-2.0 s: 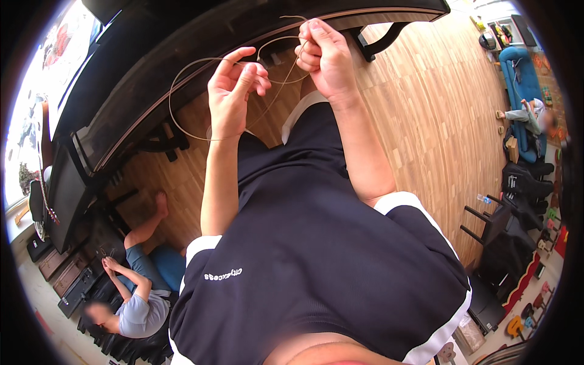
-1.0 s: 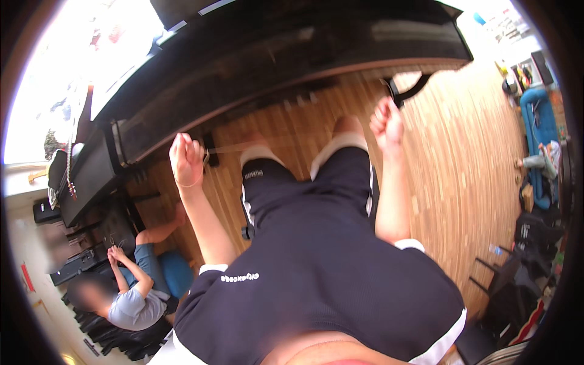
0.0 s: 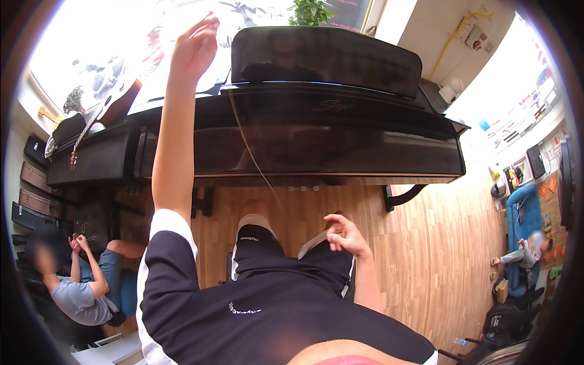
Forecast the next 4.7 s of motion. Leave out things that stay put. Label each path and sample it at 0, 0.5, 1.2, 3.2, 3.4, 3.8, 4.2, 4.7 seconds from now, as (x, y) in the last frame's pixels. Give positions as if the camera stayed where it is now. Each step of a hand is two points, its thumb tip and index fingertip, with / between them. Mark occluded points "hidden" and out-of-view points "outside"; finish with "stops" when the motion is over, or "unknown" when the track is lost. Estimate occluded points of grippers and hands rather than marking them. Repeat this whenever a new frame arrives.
thin pale gold guitar string: (245, 139) (287, 87) (313, 37) (276, 99) (292, 92) (302, 83) stops
left hand: (199, 26)/(208, 20) (288, 14)/outside (249, 29)/(248, 25) (270, 117)/(268, 115) (278, 116)/(277, 115) (250, 102)/(252, 96) (206, 84)/(206, 81) (214, 81)/(215, 82)
right hand: (331, 232)/(327, 218) (275, 139)/(261, 127) (309, 71)/(302, 96) (302, 54)/(298, 63) (306, 55)/(301, 61) (293, 45)/(296, 46) (300, 49)/(298, 53) (294, 44)/(297, 52)

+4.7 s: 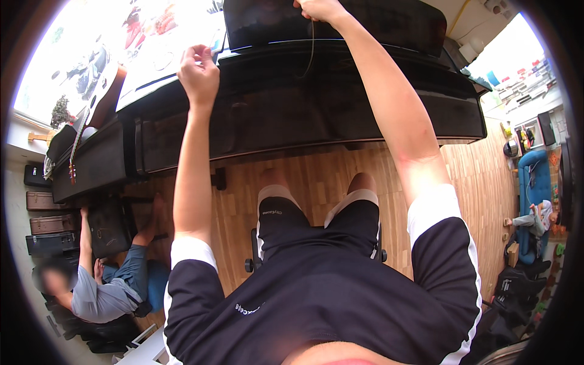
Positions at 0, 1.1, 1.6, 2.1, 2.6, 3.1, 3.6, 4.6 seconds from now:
thin pale gold guitar string: (313, 41) (320, 50) (329, 54) hidden hidden hidden hidden hidden
copper wound guitar string: hidden (272, 82) (304, 104) (311, 111) stops
left hand: (207, 51)/(207, 51) (260, 88)/(263, 90) (293, 96)/(294, 94) (302, 103)/(305, 96) (296, 102)/(293, 99) (299, 102)/(297, 97) stops
right hand: outside/(300, 4) (332, 13)/(341, 21) (312, 98)/(309, 98) stops

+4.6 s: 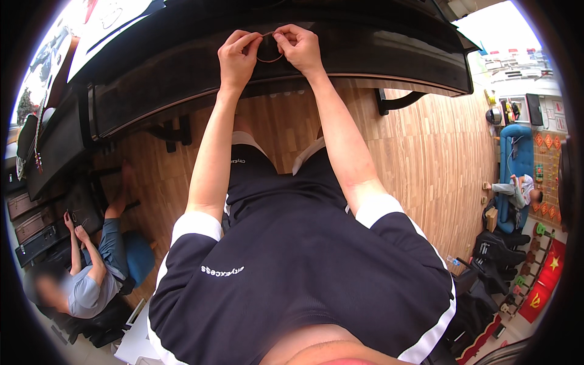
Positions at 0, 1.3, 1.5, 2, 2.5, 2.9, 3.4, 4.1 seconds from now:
copper wound guitar string: (268, 47) (269, 39) (268, 41) (268, 40) (280, 30) (279, 29) (269, 40) (263, 38)
left hand: (259, 37)/(260, 34) (251, 38)/(258, 33) (249, 37)/(255, 32) (235, 33)/(246, 28) (242, 38)/(231, 23) (249, 37)/(238, 26) (251, 39)/(256, 34) (239, 34)/(237, 34)
right hand: (276, 35)/(275, 35) (281, 32)/(276, 35) (279, 34)/(274, 36) (280, 32)/(276, 35) (294, 24)/(287, 28) (296, 24)/(288, 29) (280, 33)/(275, 37) (278, 33)/(274, 37)

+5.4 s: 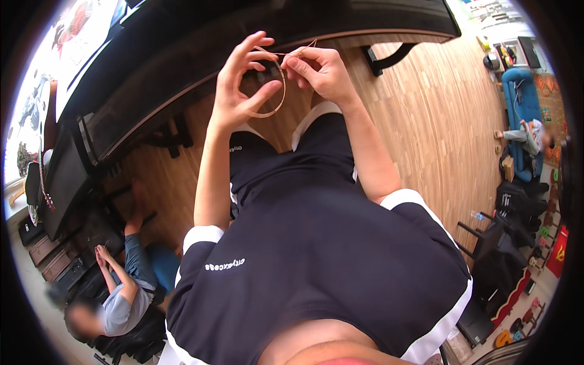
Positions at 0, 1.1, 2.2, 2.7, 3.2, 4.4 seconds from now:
copper wound guitar string: (279, 84) (299, 111) outside outside outside outside
left hand: (278, 80)/(259, 34) (258, 96)/(264, 93) unknown
right hand: (286, 63)/(282, 66) (346, 100)/(336, 106) (264, 67)/(272, 73) outside outside outside

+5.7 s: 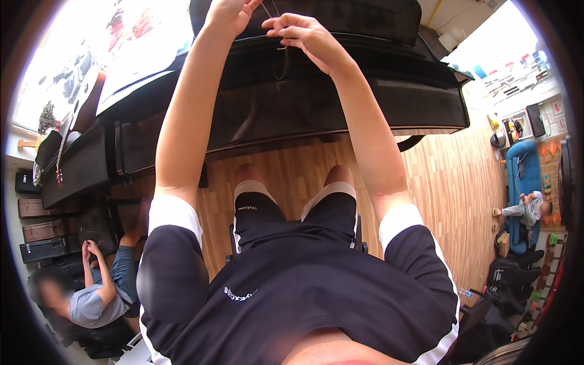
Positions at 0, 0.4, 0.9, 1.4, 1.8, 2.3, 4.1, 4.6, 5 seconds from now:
thin pale gold guitar string: (286, 55) (281, 64) (268, 59) (290, 59) (293, 59) (288, 54) (291, 58) stops
copper wound guitar string: (267, 11) (255, 19) (240, 33) (234, 40) (240, 37) (236, 40) (253, 19) stops
left hand: outside (245, 16)/(256, 16) (254, 45)/(256, 46) (243, 65)/(244, 63) (245, 70)/(246, 65) (248, 70)/(248, 67) (137, 72)/(130, 70) (129, 75)/(122, 68) (210, 94)/(214, 88)
right hand: (281, 30)/(277, 36) (274, 37)/(269, 42) (283, 25)/(268, 27) (294, 28)/(279, 29) (296, 33)/(282, 36) (300, 22)/(289, 23) (246, 116)/(248, 116) (250, 114)/(251, 115) (256, 103)/(252, 98)

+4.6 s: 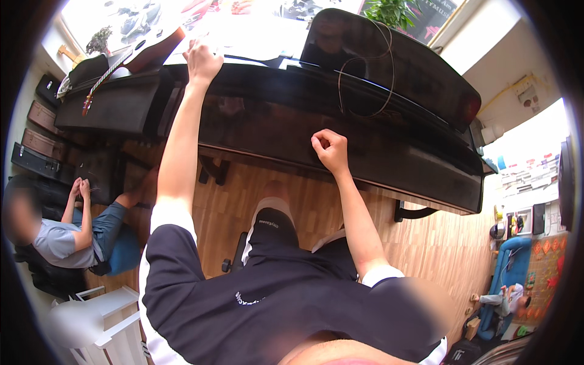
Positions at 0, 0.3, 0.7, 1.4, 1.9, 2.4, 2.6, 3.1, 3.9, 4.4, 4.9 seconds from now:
silver guitar string: hidden (307, 109) (351, 139) (353, 148) (349, 150) (346, 150) (345, 152) (356, 206) (364, 220) (360, 221) (359, 223)
left hand: (218, 45)/(214, 34) (291, 105)/(297, 102) (342, 132)/(345, 130) (346, 144)/(348, 138) (348, 141)/(347, 139) (344, 137)/(344, 138) (342, 143)/(342, 148) (354, 205)/(353, 212) (360, 216)/(357, 217) (353, 215)/(353, 216) (356, 214)/(351, 216)
right hand: (315, 139)/(315, 141) (325, 132)/(323, 126) (362, 140)/(359, 136) (360, 140)/(358, 139) (357, 142)/(356, 140) (354, 142)/(353, 139) (352, 147)/(351, 145) (367, 199)/(363, 196) (371, 223)/(376, 217) (370, 224)/(373, 218) (369, 225)/(367, 223)

